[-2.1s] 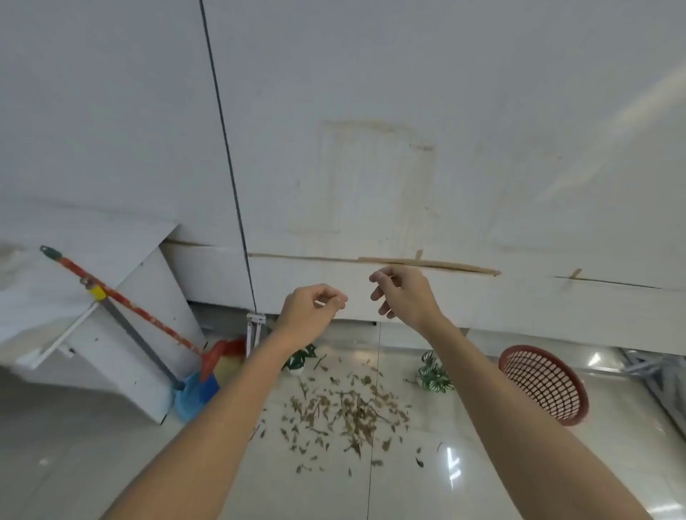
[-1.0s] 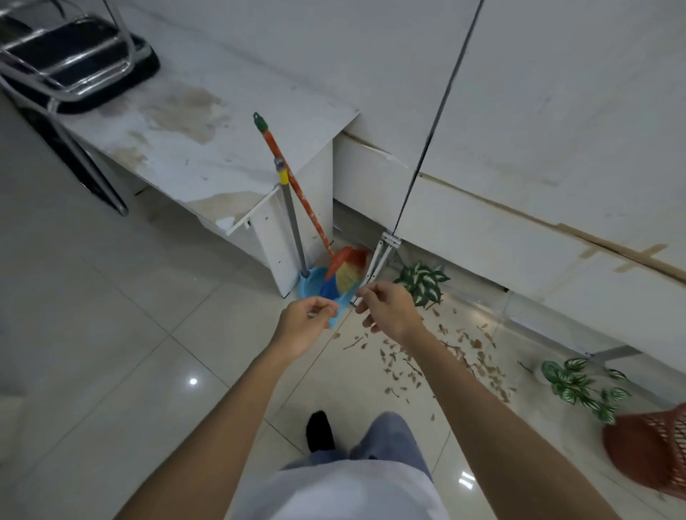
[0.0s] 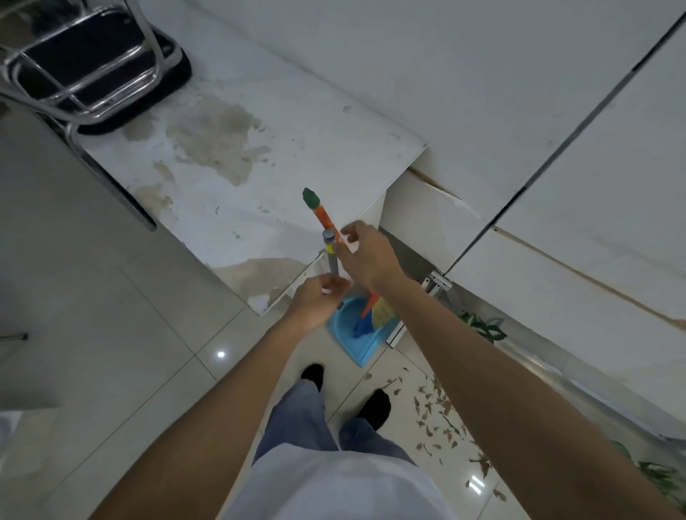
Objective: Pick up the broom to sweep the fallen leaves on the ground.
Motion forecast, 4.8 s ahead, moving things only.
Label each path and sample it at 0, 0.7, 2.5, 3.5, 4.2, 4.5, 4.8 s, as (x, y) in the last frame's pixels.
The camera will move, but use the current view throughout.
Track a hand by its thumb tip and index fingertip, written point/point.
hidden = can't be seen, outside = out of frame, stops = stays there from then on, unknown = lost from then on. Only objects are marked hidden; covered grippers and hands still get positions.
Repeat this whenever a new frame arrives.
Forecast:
orange-handled broom: (343, 244) (365, 307) (390, 391) (427, 432) (406, 450) (421, 449) (426, 454)
left hand: (351, 281)/(350, 286) (350, 278)/(348, 278) outside outside outside outside outside
right hand: (334, 237)/(344, 232) (339, 222)/(352, 210) unknown

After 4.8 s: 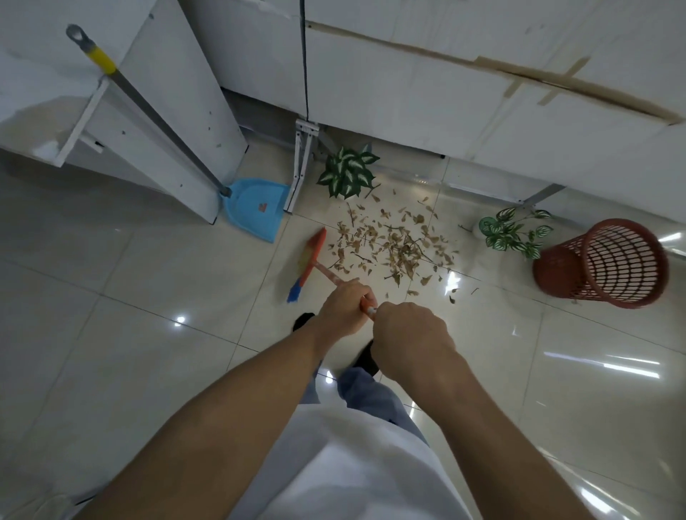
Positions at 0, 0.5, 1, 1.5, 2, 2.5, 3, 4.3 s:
orange-handled broom: (332, 277) (344, 250) (343, 208) (360, 222) (335, 209) (353, 221) (362, 231) (392, 222)
pile of dry fallen leaves: (394, 246) (394, 246) (394, 246) (400, 229) (405, 200) (401, 199) (415, 222) (428, 210)
left hand: (366, 308)/(370, 308) (392, 272)/(388, 284) (370, 239)/(376, 243) (403, 254)/(399, 265) (373, 228)/(372, 237) (381, 252)/(388, 254) (402, 262)/(398, 273) (437, 250)/(428, 263)
right hand: (385, 340)/(384, 326) (421, 296)/(413, 288) (399, 241)/(397, 243) (432, 267)/(431, 272) (404, 234)/(397, 237) (418, 249)/(415, 249) (432, 282)/(431, 284) (479, 263)/(477, 268)

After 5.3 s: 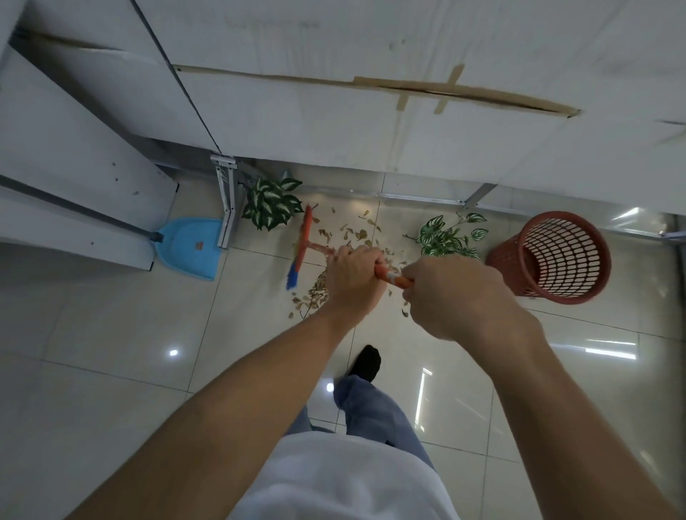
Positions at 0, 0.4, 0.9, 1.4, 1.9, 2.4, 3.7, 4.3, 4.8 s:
orange-handled broom: (323, 250) (342, 241) (346, 231) (335, 212) (366, 219) (364, 239) (353, 261) (371, 233) (391, 266)
pile of dry fallen leaves: (338, 263) (340, 259) (343, 259) (374, 260) (350, 248) (346, 262) (351, 269) (351, 269) (361, 274)
left hand: (384, 262)/(379, 272) (387, 250)/(385, 265) (408, 236)/(403, 246) (383, 207)/(382, 219) (422, 220)/(419, 231) (409, 278)/(405, 281) (395, 311)/(389, 310) (401, 266)/(404, 273) (413, 318)/(411, 320)
right hand: (407, 285)/(410, 286) (423, 261)/(419, 264) (450, 240)/(444, 248) (421, 199)/(418, 205) (450, 196)/(461, 212) (427, 285)/(429, 295) (405, 347)/(398, 359) (424, 280)/(423, 284) (437, 338)/(429, 347)

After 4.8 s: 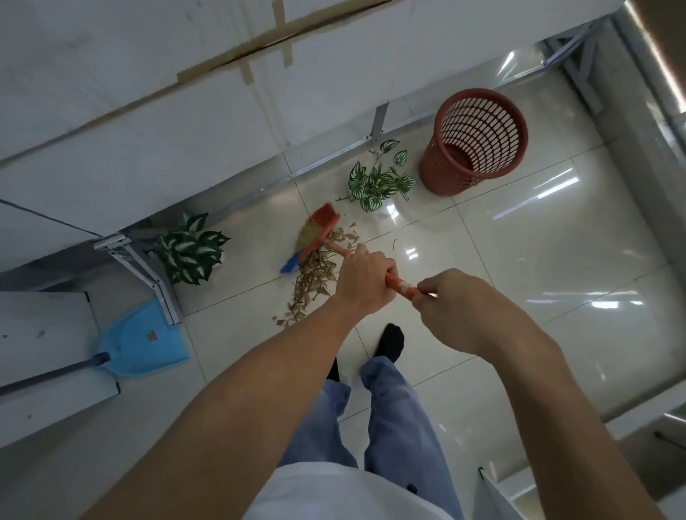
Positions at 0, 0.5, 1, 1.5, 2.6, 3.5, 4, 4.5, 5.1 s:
orange-handled broom: (339, 250) (352, 240) (353, 291) (359, 324) (474, 382) (470, 422) (408, 450) (384, 419) (330, 384)
pile of dry fallen leaves: (317, 271) (325, 268) (324, 304) (318, 336) (393, 423) (344, 340) (320, 330) (303, 313) (303, 313)
left hand: (392, 282)/(390, 285) (388, 282)/(393, 283) (402, 331)/(399, 333) (400, 363)/(403, 366) (510, 422)/(523, 427) (474, 437)/(480, 445) (429, 457)/(440, 475) (404, 424)/(408, 451) (365, 387)/(365, 413)
right hand: (425, 295)/(423, 306) (415, 305)/(412, 316) (445, 377)/(435, 400) (439, 432)/(435, 445) outside outside outside outside/(428, 495) (369, 467)/(377, 419)

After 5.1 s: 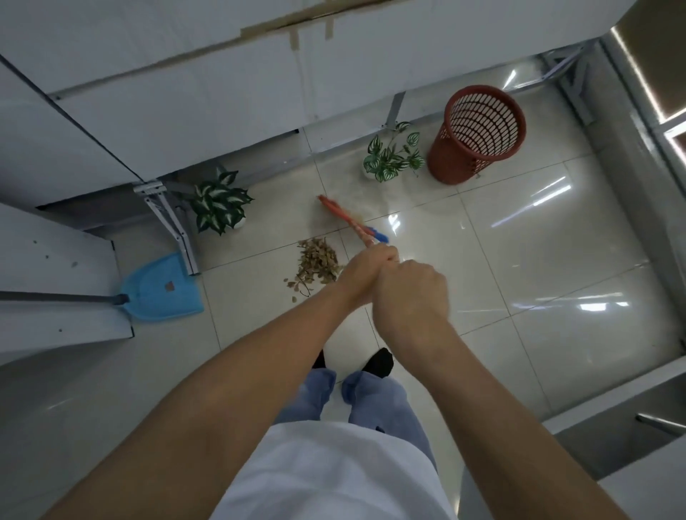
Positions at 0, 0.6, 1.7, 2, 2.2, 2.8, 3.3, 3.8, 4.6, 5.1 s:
orange-handled broom: (366, 237) (339, 232) (339, 244) (348, 237) (353, 271) (376, 292) (376, 312) (345, 348) (368, 341) (369, 372)
pile of dry fallen leaves: (316, 263) (316, 263) (314, 260) (326, 264) (332, 277) (352, 302) (349, 321) (324, 276) stops
left hand: (390, 254)/(389, 270) (382, 261)/(389, 266) (381, 267)/(391, 270) (383, 257)/(386, 267) (387, 290)/(392, 298) (414, 304)/(418, 313) (420, 319)/(431, 326) (384, 351)/(403, 365) (394, 355)/(416, 365) (412, 368)/(430, 375)
right hand: (396, 286)/(403, 258) (402, 269)/(394, 257) (412, 270)/(395, 251) (411, 273)/(399, 253) (420, 303)/(408, 287) (456, 329)/(439, 306) (469, 358)/(444, 331) (418, 362)/(422, 373) (441, 371)/(444, 387) (461, 410)/(458, 412)

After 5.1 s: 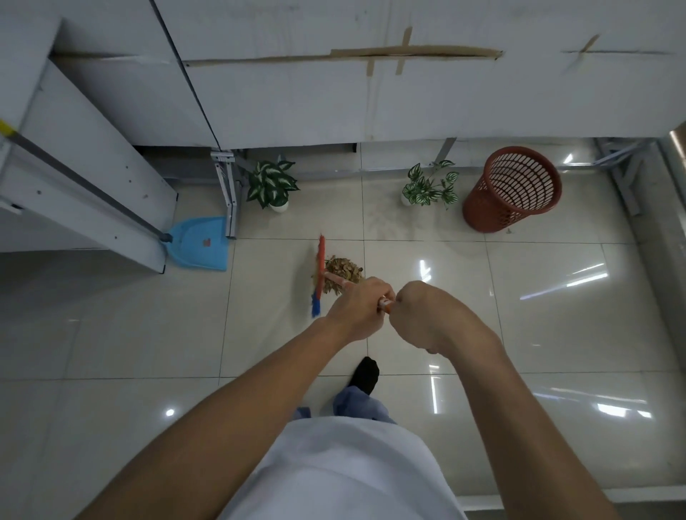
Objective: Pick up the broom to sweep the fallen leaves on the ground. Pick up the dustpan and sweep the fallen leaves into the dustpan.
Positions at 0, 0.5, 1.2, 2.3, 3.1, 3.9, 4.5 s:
orange-handled broom: (339, 281) (253, 294) (140, 251) (17, 197) (27, 188) (77, 226) (52, 311)
blue long-handled dustpan: (195, 242) (195, 242) (195, 242) (195, 242) (185, 238) (184, 255) (198, 279)
left hand: (378, 307)/(389, 311) (261, 306)/(274, 295) (155, 267)/(169, 267) outside outside/(0, 122) outside (10, 229)/(3, 229)
right hand: (398, 312)/(397, 320) (281, 305)/(282, 312) (148, 229)/(156, 243) outside (22, 148)/(35, 160) (73, 221)/(93, 228) (63, 340)/(45, 349)

